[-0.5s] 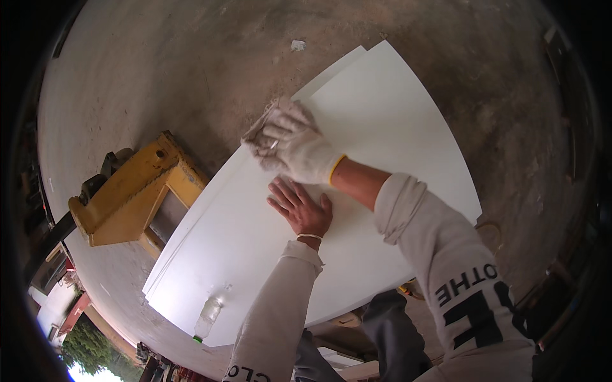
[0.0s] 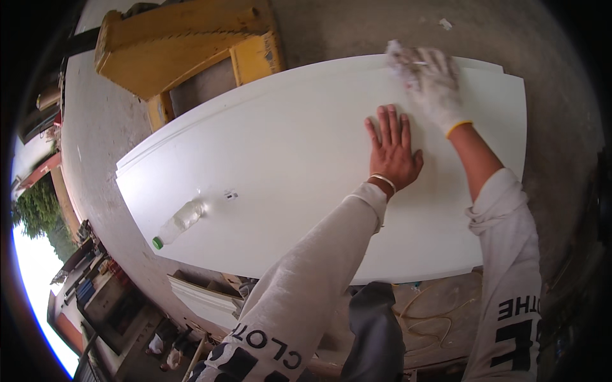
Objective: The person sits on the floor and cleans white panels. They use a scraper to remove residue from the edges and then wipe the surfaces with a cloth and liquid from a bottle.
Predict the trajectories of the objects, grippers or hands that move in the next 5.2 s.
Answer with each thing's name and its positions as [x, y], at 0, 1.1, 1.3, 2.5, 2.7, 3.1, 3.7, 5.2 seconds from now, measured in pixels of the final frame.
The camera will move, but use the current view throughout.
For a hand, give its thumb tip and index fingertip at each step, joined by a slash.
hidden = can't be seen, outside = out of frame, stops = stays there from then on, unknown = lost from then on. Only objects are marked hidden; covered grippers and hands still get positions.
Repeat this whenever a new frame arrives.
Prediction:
dirty wiping cloth: [405, 61] [157, 147] [133, 157] [158, 248] [171, 246] [241, 256] [229, 256] [270, 258]
left hand: [420, 153]/[401, 115] [173, 221]/[164, 218] [173, 221]/[163, 217] [165, 224]/[161, 215] [191, 231]/[184, 222] [271, 335]/[269, 327] [265, 308]/[261, 298] [272, 314]/[273, 308]
right hand: [411, 77]/[408, 52] [164, 158]/[154, 143] [141, 165]/[133, 155] [165, 255]/[164, 253] [180, 256]/[180, 253] [250, 271]/[245, 267] [239, 276]/[232, 264] [271, 276]/[264, 265]

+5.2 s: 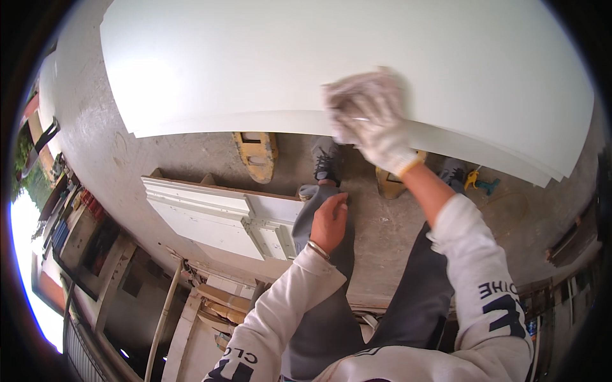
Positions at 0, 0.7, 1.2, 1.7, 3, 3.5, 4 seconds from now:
dirty wiping cloth: [361, 99] [456, 44] [397, 64] [540, 189] [428, 200] [437, 187] [448, 206]
clear plastic bottle with green cap: hidden outside [364, 197] [316, 156] [311, 178] hidden hidden
large white panel with barcode sticker: [344, 48] [344, 48] [344, 48] [344, 48] [344, 48] [324, 21] [332, 18]
left hand: [343, 205]/[344, 195] outside [367, 216]/[359, 184] [325, 160]/[303, 155] [342, 114]/[343, 115] [321, 82]/[328, 94] [312, 86]/[315, 101]
right hand: [355, 132]/[345, 112] [429, 64]/[434, 29] [384, 101]/[375, 74] [534, 183]/[530, 184] [446, 198]/[442, 188] [454, 186]/[450, 175] [467, 209]/[463, 196]

